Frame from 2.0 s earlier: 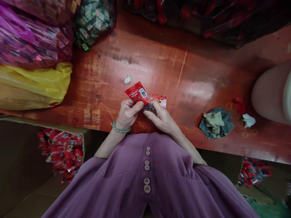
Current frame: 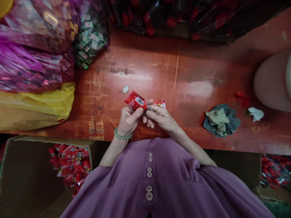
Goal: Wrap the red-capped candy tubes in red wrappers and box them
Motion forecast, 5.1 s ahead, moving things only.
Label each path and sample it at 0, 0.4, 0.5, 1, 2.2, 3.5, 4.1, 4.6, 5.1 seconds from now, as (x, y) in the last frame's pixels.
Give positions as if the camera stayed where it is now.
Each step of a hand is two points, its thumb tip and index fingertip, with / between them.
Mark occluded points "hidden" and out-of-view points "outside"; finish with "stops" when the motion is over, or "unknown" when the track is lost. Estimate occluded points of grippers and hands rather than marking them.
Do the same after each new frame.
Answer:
heap of red-capped candy tubes: (173, 17) (173, 17) (173, 17) (173, 17) (173, 17) (173, 17) (173, 17) (173, 17) outside
left hand: (145, 110)/(149, 107) (144, 107)/(146, 105) (145, 107)/(147, 105) (144, 108)/(146, 105) (142, 106)/(136, 101) (147, 137)/(148, 125) (219, 121)/(213, 121) (170, 11)/outside outside
right hand: (146, 113)/(145, 117) (144, 113)/(143, 113) (144, 113)/(143, 112) (144, 112)/(148, 111) (147, 107)/(150, 106) (216, 121)/(214, 115) (225, 124)/(218, 124) (251, 16)/(250, 17) outside

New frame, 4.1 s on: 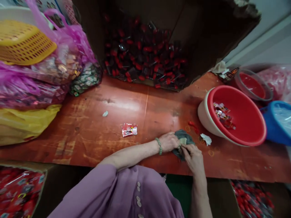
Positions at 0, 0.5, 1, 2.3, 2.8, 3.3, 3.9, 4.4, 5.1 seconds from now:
stack of flat red wrappers: (130, 130) (130, 130) (130, 130) (130, 130) (130, 130) (130, 130) (130, 130) (129, 135) (123, 142)
heap of red-capped candy tubes: (145, 59) (145, 59) (146, 59) (141, 85) (140, 90) (138, 94) (135, 97) stops
left hand: (179, 144)/(176, 144) (137, 75)/(132, 66) (116, 24)/(112, 23) (137, 51)/(134, 41) (138, 65)/(137, 57) (134, 79)/(137, 69) (131, 88)/(131, 75) (123, 141)/(128, 135) (126, 152)/(127, 145)
right hand: (182, 146)/(179, 147) (177, 83)/(180, 83) (175, 60)/(178, 60) (137, 45)/(144, 39) (138, 58)/(145, 60) (138, 77)/(145, 69) (138, 83)/(147, 73) (130, 143)/(133, 135) (128, 150)/(126, 146)

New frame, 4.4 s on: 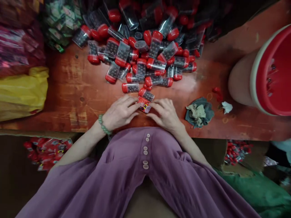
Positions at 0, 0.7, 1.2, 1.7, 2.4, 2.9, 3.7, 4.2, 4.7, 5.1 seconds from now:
red-capped candy tube: (146, 95) (146, 95) (146, 95) (147, 93) (149, 111) (154, 111) (146, 116) (143, 115) (142, 110) (143, 106)
red wrapper sleeve: hidden hidden hidden hidden (140, 113) (139, 112) (137, 118) (130, 116) (130, 107) (126, 101)
stack of flat red wrappers: (144, 106) (137, 112) (138, 115) (139, 116) stops
left hand: (138, 112)/(143, 106) (142, 122)/(141, 115) (141, 121)/(140, 118) (139, 116)/(139, 117) (142, 116)/(141, 118) (139, 115)/(137, 116) (140, 118)/(138, 118) (138, 118)/(140, 114) (139, 111)/(139, 110) (135, 106)/(136, 104)
right hand: (147, 115)/(147, 105) (142, 120)/(139, 116) (146, 118)/(143, 111) (146, 99)/(145, 91) (150, 115)/(146, 112) (156, 115)/(151, 109) (149, 121)/(142, 115) (147, 116)/(138, 113) (145, 109)/(138, 104) (142, 110)/(139, 99)

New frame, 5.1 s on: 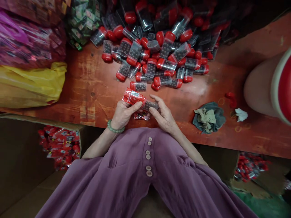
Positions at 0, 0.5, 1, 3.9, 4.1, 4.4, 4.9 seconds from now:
red-capped candy tube: (149, 105) (148, 106) (136, 108) hidden hidden hidden hidden
right hand: (149, 108)/(147, 97) (144, 109)/(149, 103) (141, 117)/(142, 104) (147, 121)/(147, 115) (145, 121)/(143, 115) (145, 119)/(141, 117) (145, 108)/(142, 107)

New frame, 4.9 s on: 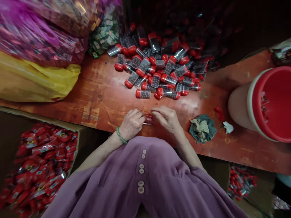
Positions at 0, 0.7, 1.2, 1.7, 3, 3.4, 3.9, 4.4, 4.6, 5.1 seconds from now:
red-capped candy tube: (143, 94) (148, 94) (150, 112) (147, 119) (143, 109) (143, 106) (142, 107) (142, 107) (140, 106) (126, 110)
red wrapper sleeve: hidden (138, 111) (138, 115) (138, 118) (133, 103) (131, 98) (131, 95) (136, 100) (137, 103) (123, 108)
stack of flat red wrappers: (147, 119) (140, 116) (140, 116) (140, 116) (140, 116) (140, 116) (140, 116) (140, 116) (140, 116) (142, 118)
left hand: (144, 118)/(145, 119) (137, 113)/(136, 114) (138, 116)/(138, 116) (140, 120)/(141, 120) (140, 107)/(140, 111) (138, 102)/(139, 104) (138, 100)/(138, 101) (139, 104)/(142, 107) (143, 107)/(144, 110) (128, 111)/(130, 111)
right hand: (150, 113)/(147, 112) (149, 98)/(144, 94) (153, 115)/(145, 112) (149, 120)/(140, 115) (144, 108)/(141, 104) (142, 108)/(140, 101) (145, 111)/(142, 99) (143, 108)/(141, 100) (142, 111)/(142, 105) (125, 121)/(128, 114)

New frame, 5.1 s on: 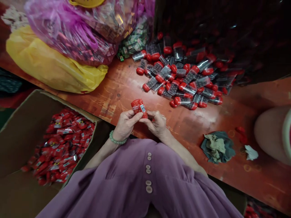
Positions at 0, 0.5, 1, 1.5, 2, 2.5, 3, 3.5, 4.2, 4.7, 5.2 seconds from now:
red-capped candy tube: (158, 85) (158, 85) (158, 85) (158, 85) (158, 83) (169, 110) (170, 113) (180, 123) (167, 127) stops
red wrapper sleeve: hidden hidden hidden hidden hidden hidden hidden (159, 121) (154, 123) (153, 129) (154, 129)
right hand: (138, 121)/(142, 116) (158, 131)/(159, 119) (155, 127)/(153, 124) (159, 111)/(156, 107) (155, 83)/(153, 85) (173, 113)/(166, 105) (172, 113)/(168, 111) (184, 124)/(185, 120) (171, 128)/(168, 124) (169, 127)/(163, 123) (162, 131)/(156, 124)

